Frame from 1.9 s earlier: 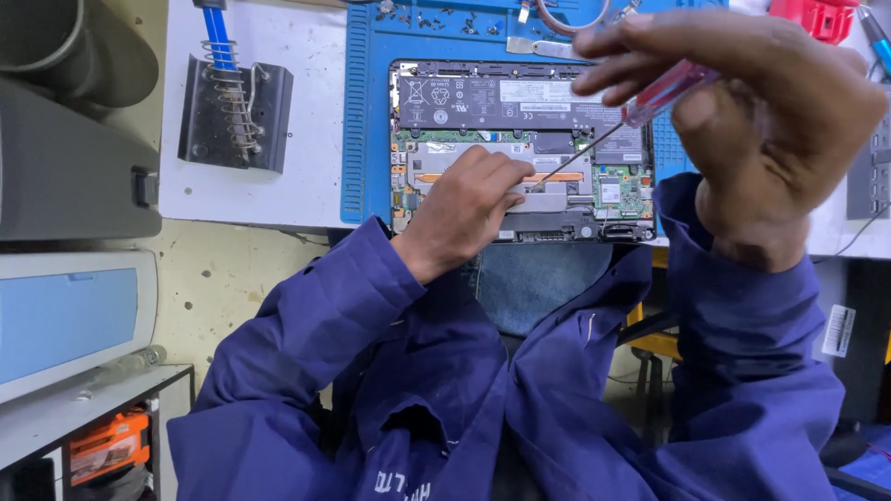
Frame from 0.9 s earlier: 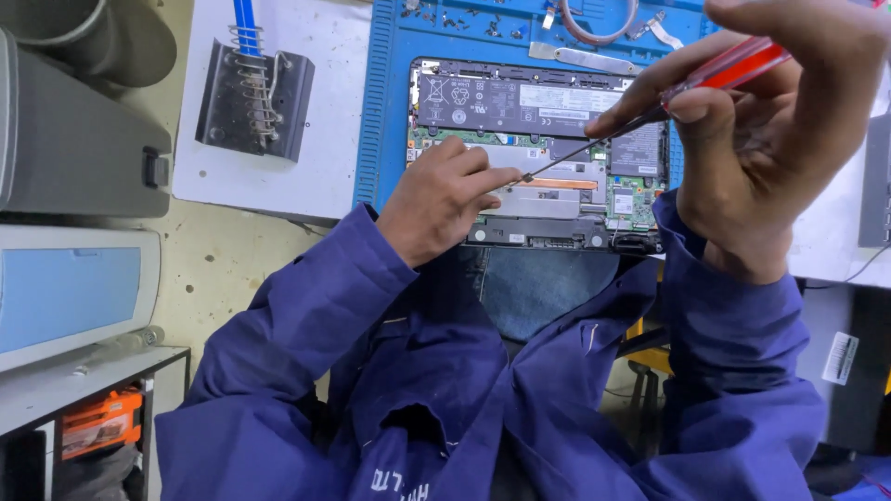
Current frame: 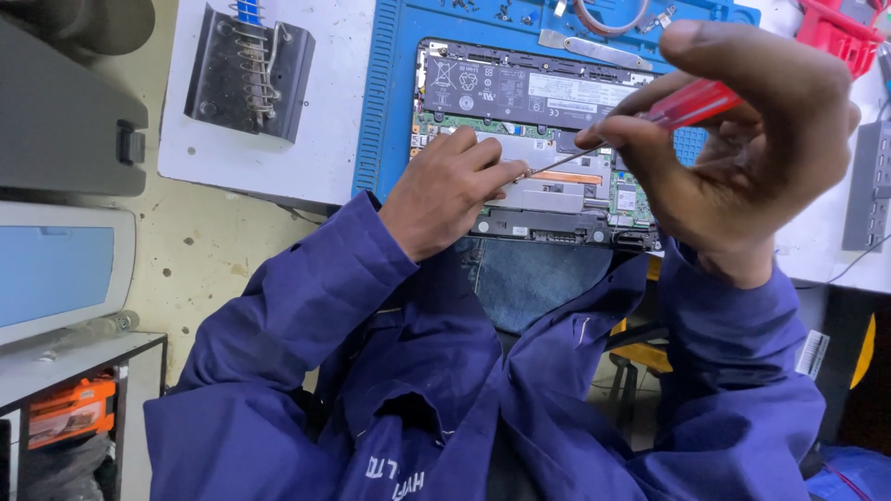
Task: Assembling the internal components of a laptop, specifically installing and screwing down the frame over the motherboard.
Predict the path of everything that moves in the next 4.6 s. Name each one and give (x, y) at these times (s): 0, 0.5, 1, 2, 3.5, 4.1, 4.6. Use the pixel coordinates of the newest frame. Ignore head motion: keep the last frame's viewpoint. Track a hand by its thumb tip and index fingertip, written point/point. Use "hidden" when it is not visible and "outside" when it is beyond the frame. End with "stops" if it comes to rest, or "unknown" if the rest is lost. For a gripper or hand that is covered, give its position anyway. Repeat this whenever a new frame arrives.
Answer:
red-handled screwdriver: (657, 117) (667, 110) (666, 91) (679, 78) (655, 112) (625, 104) (575, 67)
left hand: (500, 187)/(521, 162) (504, 193)/(494, 186) (506, 193)/(494, 187) (506, 194)/(495, 187) (445, 175)/(477, 126) (435, 157)/(478, 129) (469, 154)/(473, 148)
right hand: (607, 121)/(692, 43) (693, 34)/(723, 17) (730, 72)/outside (625, 75)/(706, 6) (704, 90)/(708, 26) (634, 92)/(666, 30) (591, 28)/outside

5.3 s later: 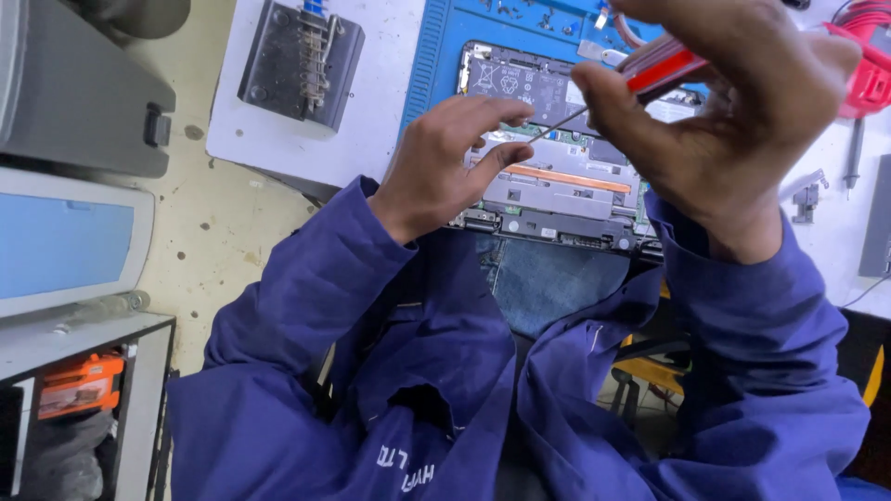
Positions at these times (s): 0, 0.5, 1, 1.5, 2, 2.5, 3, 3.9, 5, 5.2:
red-handled screwdriver: (631, 79) (623, 74) (614, 76) (634, 61) (621, 69) (607, 81) (738, 84) (729, 98) (672, 81) (683, 58)
left hand: (531, 156)/(529, 113) (571, 116)/(582, 109) (587, 129)/(578, 111) (574, 132)/(576, 97) (526, 127)/(548, 94) (501, 190)/(521, 109) (529, 182)/(548, 125) (565, 164)/(570, 151) (600, 117)/(634, 131) (621, 130)/(637, 109)
right hand: (572, 56)/(624, 7) (696, 75)/outside (578, 118)/outside (574, 38)/(646, 11) (612, 40)/(649, 2) (616, 76)/(640, 5) (773, 53)/outside (749, 86)/(832, 26) (801, 66)/(735, 18) (702, 62)/outside

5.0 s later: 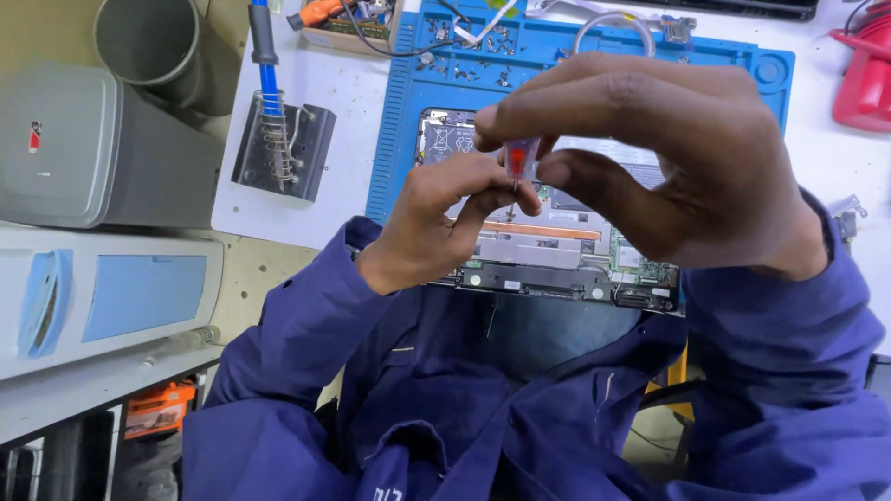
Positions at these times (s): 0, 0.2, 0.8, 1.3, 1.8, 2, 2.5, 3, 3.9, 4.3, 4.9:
red-handled screwdriver: (518, 166) (539, 138) (541, 164) (539, 153) (547, 156) (549, 162) (547, 160) (529, 170) (490, 153) (491, 157) (499, 181)
left hand: (502, 187)/(529, 200) (525, 196)/(532, 179) (514, 185)/(525, 176) (512, 188)/(525, 183) (497, 201)/(523, 187) (521, 189)/(539, 191) (527, 196)/(530, 190) (477, 228)/(484, 200) (467, 232)/(464, 224) (466, 230)/(463, 225) (478, 208)/(466, 211)
right hand: (550, 176)/(503, 130) (516, 156)/(553, 90) (541, 204)/(502, 142) (537, 202)/(527, 94) (490, 199)/(563, 116) (535, 183)/(535, 93) (520, 188)/(519, 122) (508, 184)/(493, 131) (470, 157)/(497, 84) (469, 159)/(494, 89) (440, 238)/(487, 148)

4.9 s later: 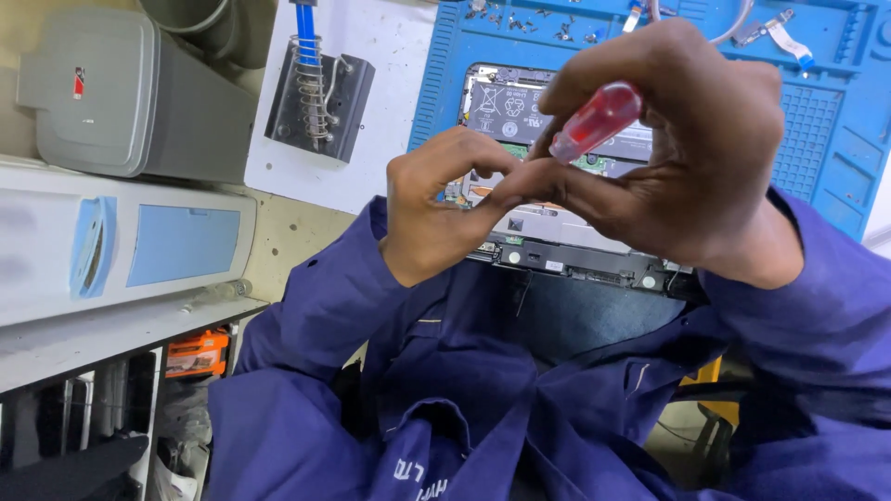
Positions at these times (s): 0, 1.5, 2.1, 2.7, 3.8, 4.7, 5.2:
red-handled screwdriver: (567, 145) (531, 148) (547, 138) (565, 107) (402, 90) (464, 45) (470, 23)
left hand: (534, 176)/(520, 179) (511, 183)/(515, 172) (510, 230)/(495, 184) (500, 213)/(512, 170) (464, 151)/(466, 147) (467, 166)/(475, 145) (450, 156)/(473, 121)
right hand: (493, 209)/(561, 103) (501, 208)/(540, 65) (527, 155)/(544, 78) (550, 114)/(616, 0) (377, 95)/(370, 39) (424, 68)/outside (439, 9)/outside

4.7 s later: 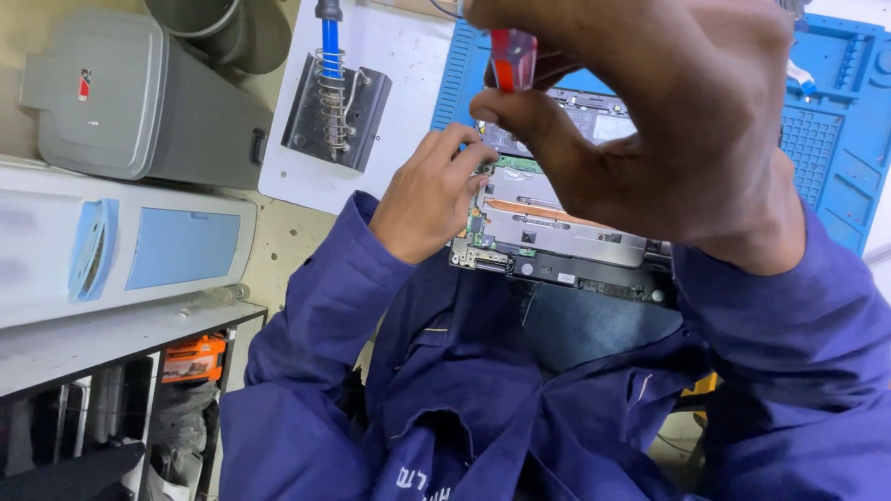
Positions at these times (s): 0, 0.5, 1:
red-handled screwdriver: (511, 78) (518, 58) (489, 74)
left hand: (481, 180)/(490, 160) (464, 170)/(487, 137) (481, 176)/(469, 173)
right hand: (473, 98)/(489, 21) (491, 46)/outside (470, 76)/(463, 36)

